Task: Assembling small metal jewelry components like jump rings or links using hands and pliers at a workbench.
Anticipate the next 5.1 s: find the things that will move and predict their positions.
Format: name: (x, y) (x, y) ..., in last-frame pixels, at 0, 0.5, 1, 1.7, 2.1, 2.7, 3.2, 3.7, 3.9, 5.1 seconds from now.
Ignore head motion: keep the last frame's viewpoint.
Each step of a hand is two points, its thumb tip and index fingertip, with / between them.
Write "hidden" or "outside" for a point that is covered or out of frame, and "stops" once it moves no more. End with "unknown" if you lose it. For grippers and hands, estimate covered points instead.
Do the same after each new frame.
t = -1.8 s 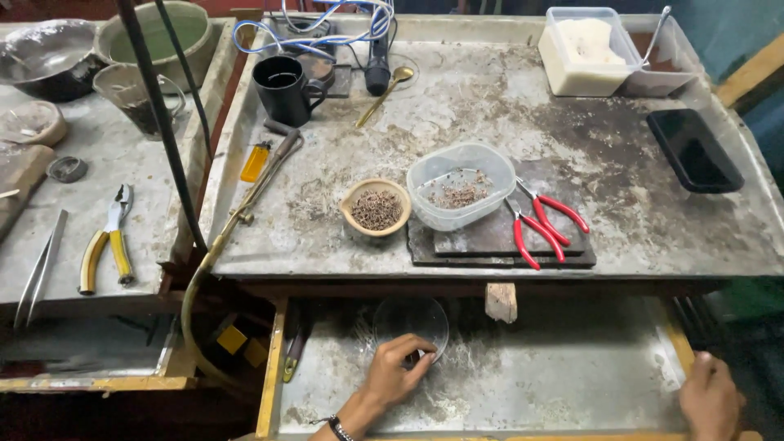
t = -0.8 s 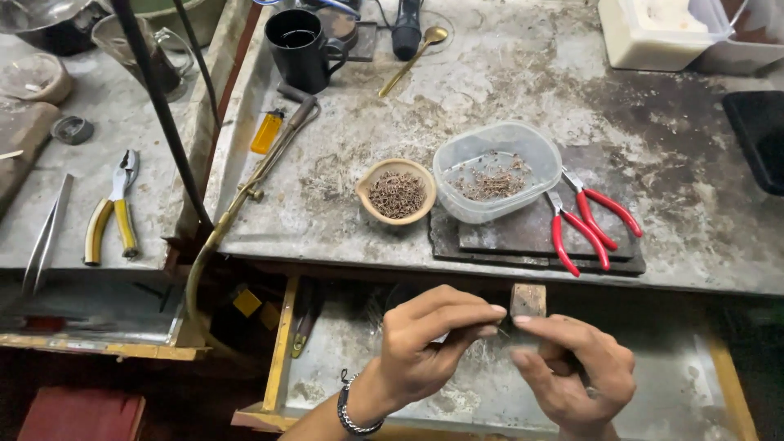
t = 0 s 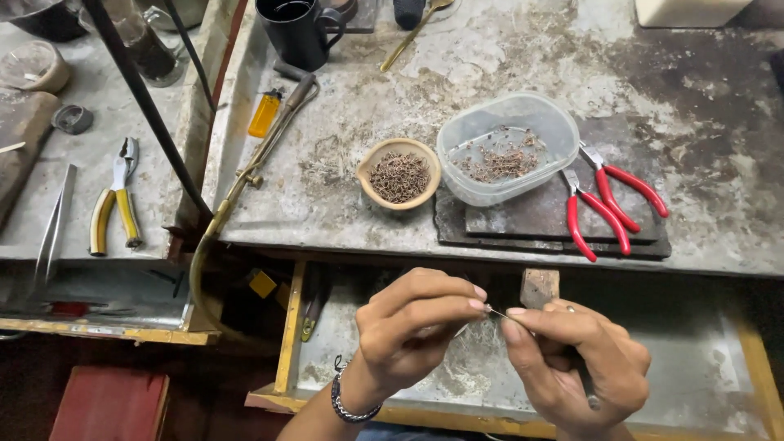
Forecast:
red-handled long-nose pliers: (584, 208) (584, 208) (584, 208) (584, 208) (584, 215) (575, 303) (554, 319) (550, 324) (550, 317) (578, 266)
dark steel rod: (589, 387) (559, 339) (547, 278) (536, 214) stops
thin metal jewelry pin: (497, 312) (473, 300) (452, 304) (433, 298) (438, 305) (463, 327) (468, 339) (471, 339) (469, 333) (469, 291)
left hand: (475, 311)/(479, 304) (466, 294)/(462, 289) (448, 301)/(447, 289) (430, 290)/(433, 285) (435, 298)/(435, 290) (460, 319)/(464, 309) (465, 331)/(472, 319) (469, 332)/(463, 324) (464, 325)/(460, 315) (460, 303)/(443, 299)
right hand: (505, 318)/(518, 311) (495, 361)/(508, 284) (586, 198)/(589, 189) (563, 235)/(594, 214) (570, 226)/(593, 229) (551, 309)/(586, 328) (526, 326)/(564, 336) (522, 333)/(561, 337) (528, 326)/(560, 333) (568, 277)/(602, 312)

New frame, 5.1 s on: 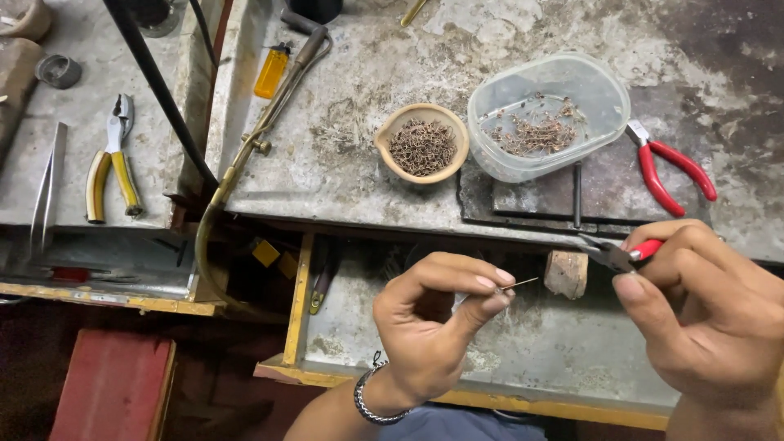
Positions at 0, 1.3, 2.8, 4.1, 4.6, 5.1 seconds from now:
red-handled long-nose pliers: (637, 258) (659, 168) (653, 183) stops
dark steel rod: (577, 196) (577, 196) (619, 366) (570, 330) (527, 333) (527, 339)
thin metal jewelry pin: (518, 284) (492, 277) (525, 301) (515, 339) (519, 343) (518, 350)
left hand: (507, 297)/(487, 292) (478, 298)/(470, 285) (514, 301)/(513, 289) (508, 312)/(495, 324) (513, 325)/(502, 328) (507, 336)/(497, 333)
right hand: (625, 271)/(658, 309) (667, 187)/(684, 194) (546, 308)/(547, 314) (571, 341)/(536, 299) (532, 341)/(546, 331) (518, 348)/(543, 343)

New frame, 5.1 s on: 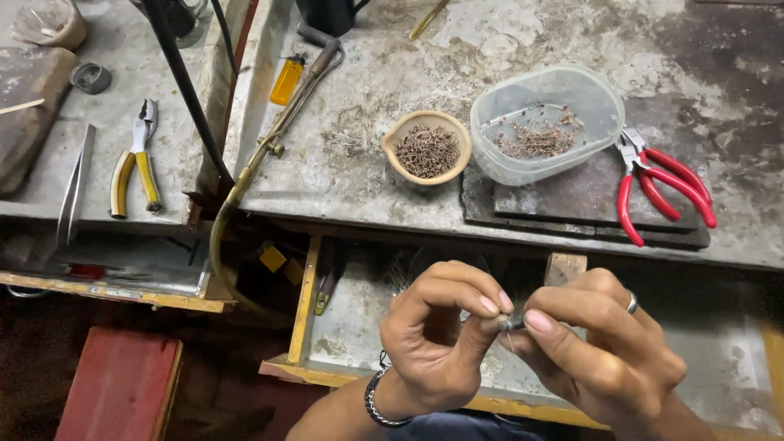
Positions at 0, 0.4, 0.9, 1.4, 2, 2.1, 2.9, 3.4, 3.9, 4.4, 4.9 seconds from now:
dark steel rod: (518, 322) (517, 328) (519, 331) (517, 348) (527, 344) (528, 343) (535, 348) (545, 345) (595, 280) (650, 278) (615, 307)
thin metal jewelry pin: (508, 331) (510, 329) (506, 332) (510, 345) (519, 339) (520, 338) (529, 344) (537, 338) hidden hidden hidden
left hand: (497, 313)/(489, 313) (504, 307)/(497, 325) (489, 325)/(481, 328) (506, 348)/(490, 348) (510, 335)/(498, 345) (514, 334)/(496, 345) (518, 340)/(510, 342) (521, 332)/(519, 337) (429, 174)/(431, 162) (428, 145)/(424, 138) (502, 133)/(486, 123)
right hand: (511, 333)/(533, 325) (515, 340)/(535, 330) (524, 349)/(535, 348) (530, 355)/(539, 351) (542, 346)/(541, 340) (539, 348)/(548, 344) (545, 347)/(551, 343) (548, 338)/(554, 333) (603, 290)/(614, 274) (653, 286)/(666, 278) (622, 312)/(621, 301)

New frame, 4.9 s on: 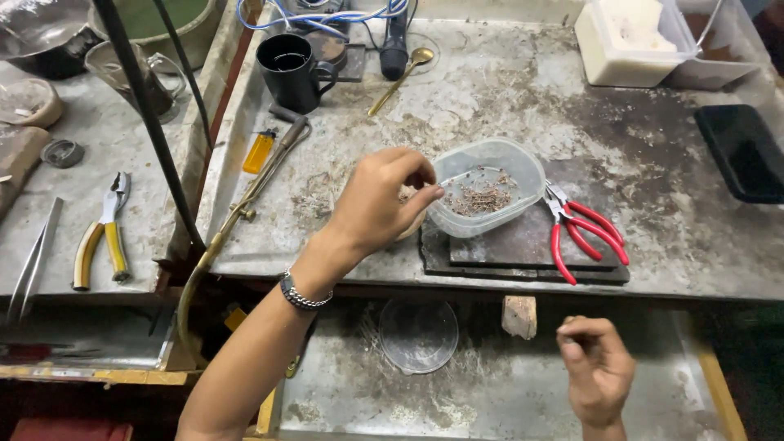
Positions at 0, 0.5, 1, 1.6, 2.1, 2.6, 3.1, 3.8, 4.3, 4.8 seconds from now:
dark steel rod: (564, 339) hidden hidden hidden hidden hidden hidden hidden hidden (568, 370)
left hand: (445, 194)/(431, 186) (476, 211)/(493, 193) (471, 195)/(464, 199) (481, 214)/(485, 190) (494, 215)/(482, 202) (479, 207)/(484, 194) (482, 195)/(493, 187) (485, 195)/(486, 187) (525, 237)/(515, 225) (537, 315)/(526, 308)
right hand: (568, 343)/(567, 333) (527, 352)/(532, 349) (533, 346)/(535, 351) (546, 342)/(545, 347) (560, 344)/(556, 350) (559, 341)/(554, 346) (569, 344)/(562, 350) (571, 343)/(562, 347) (577, 336)/(583, 326) (533, 325)/(541, 317)

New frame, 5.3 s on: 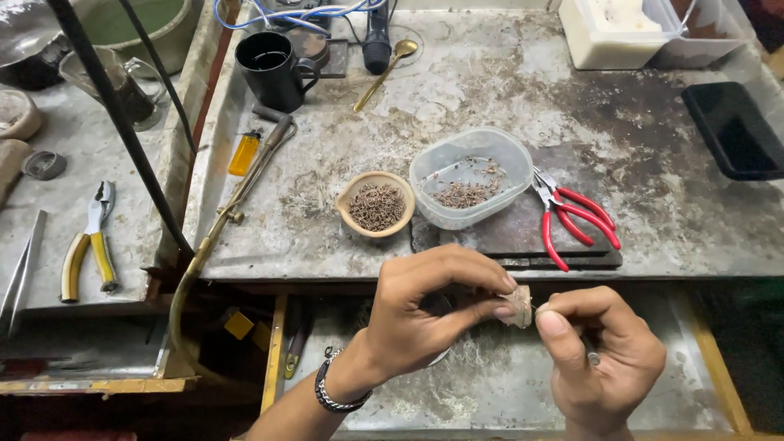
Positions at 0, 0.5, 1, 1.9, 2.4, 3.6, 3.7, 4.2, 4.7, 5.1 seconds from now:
dark steel rod: (592, 355) (583, 350) (564, 379) (558, 385) (544, 314) (513, 330) (510, 332) (505, 327) (499, 337) (512, 349)
thin metal jewelry pin: hidden (521, 309) (513, 315) (511, 319) (498, 326) (505, 332) (503, 327) (495, 324) (496, 333) (508, 343)
left hand: (511, 305)/(506, 290) (492, 307)/(510, 305) (499, 313)/(502, 312) (490, 314)/(500, 312) (485, 307)/(482, 314) (493, 320)/(489, 321) (489, 313)/(488, 326) (484, 324)/(475, 320) (488, 334)/(478, 333) (495, 340)/(491, 342)
right hand: (551, 312)/(550, 316) (539, 314)/(537, 323) (524, 322)/(529, 326) (519, 322)/(526, 327) (554, 319)/(557, 301) (512, 338)/(532, 338) (513, 346)/(529, 340) (512, 343)/(522, 335) (510, 345)/(522, 343) (522, 348)/(523, 345)

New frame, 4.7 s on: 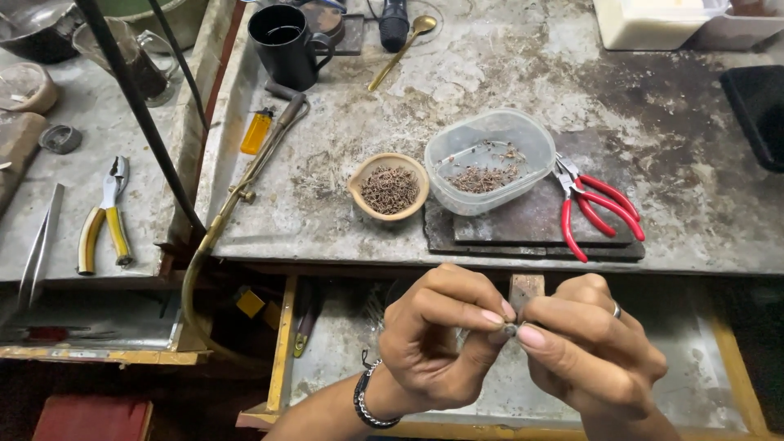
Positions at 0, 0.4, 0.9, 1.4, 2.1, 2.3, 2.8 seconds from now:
dark steel rod: (512, 330) (526, 344) (531, 341) (528, 333) (545, 318) hidden hidden
thin metal jewelry pin: (510, 326) (522, 338) (526, 335) (517, 335) hidden hidden hidden
left hand: (503, 328)/(491, 325) (509, 334)/(505, 336) (508, 336)/(507, 337) (500, 338)/(493, 339) (425, 268)/(422, 261) (382, 201)/(383, 193) (357, 192)/(347, 189)
right hand: (523, 339)/(537, 338) (536, 342)/(538, 340) (545, 346)/(553, 328) (540, 339)/(534, 313) (524, 320)/(530, 291) (598, 296)/(598, 288) (676, 326)/(673, 326)

